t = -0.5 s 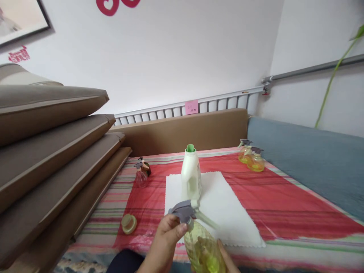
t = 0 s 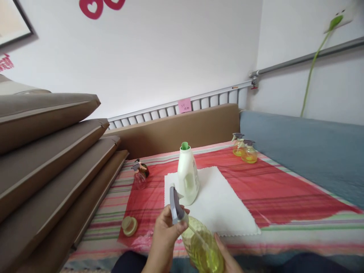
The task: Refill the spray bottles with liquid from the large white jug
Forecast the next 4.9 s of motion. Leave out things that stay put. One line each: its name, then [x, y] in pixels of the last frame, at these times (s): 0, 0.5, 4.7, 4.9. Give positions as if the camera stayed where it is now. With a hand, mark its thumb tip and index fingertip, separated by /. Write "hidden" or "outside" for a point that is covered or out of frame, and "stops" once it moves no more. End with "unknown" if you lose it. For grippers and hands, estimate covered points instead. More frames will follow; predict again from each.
large white jug: [188, 175] [188, 175] [192, 185] [194, 191]
yellow ribbed spray bottle: [202, 246] [203, 248] [271, 199] [270, 182]
grey spray head with pale green trigger: [176, 205] [175, 208] [168, 183] [172, 186]
left hand: [186, 223]/[183, 212] [184, 219]/[184, 207] [180, 188]/[179, 179] [182, 193]/[182, 180]
right hand: [208, 231]/[194, 241] [209, 234]/[196, 242] [280, 196]/[269, 194] [281, 177]/[273, 172]

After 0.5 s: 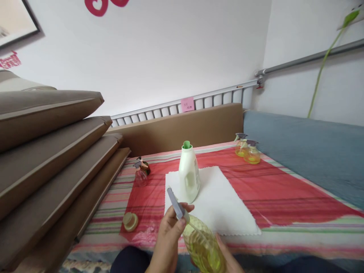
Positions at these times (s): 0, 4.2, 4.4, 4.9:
large white jug: [189, 174] [193, 183] [195, 189] [196, 188]
yellow ribbed spray bottle: [203, 245] [273, 200] [273, 183] [248, 161]
grey spray head with pale green trigger: [176, 205] [169, 180] [173, 183] [179, 184]
left hand: [184, 216]/[185, 204] [181, 186]/[180, 177] [183, 190]/[184, 178] [183, 191]/[187, 176]
right hand: [209, 232]/[195, 239] [283, 197]/[271, 195] [284, 178]/[276, 172] [255, 153]/[250, 149]

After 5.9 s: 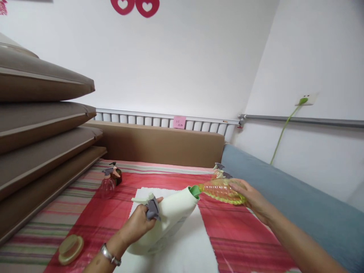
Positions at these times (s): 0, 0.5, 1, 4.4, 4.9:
large white jug: [168, 218] [168, 218] [168, 218] [160, 201] [160, 201]
yellow ribbed spray bottle: [224, 192] [224, 187] [217, 182] hidden hidden
grey spray head with pale green trigger: [151, 207] [152, 209] [152, 209] [92, 207] [103, 213]
left hand: [153, 219]/[161, 199] [154, 220]/[162, 200] [153, 221]/[161, 200] [109, 198]/[110, 189] [120, 206]/[118, 193]
right hand: [228, 181]/[228, 180] [225, 177]/[227, 174] [214, 180]/[216, 165] unknown

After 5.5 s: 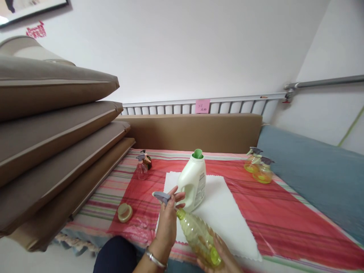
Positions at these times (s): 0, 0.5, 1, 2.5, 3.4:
left hand: [171, 195]/[175, 187] [174, 198]/[180, 190] [175, 198]/[183, 193] [176, 198]/[181, 203] [177, 199]/[181, 205]
right hand: [216, 237]/[207, 227] [212, 231]/[205, 221] [211, 230]/[204, 221] [212, 247]/[206, 231] unknown

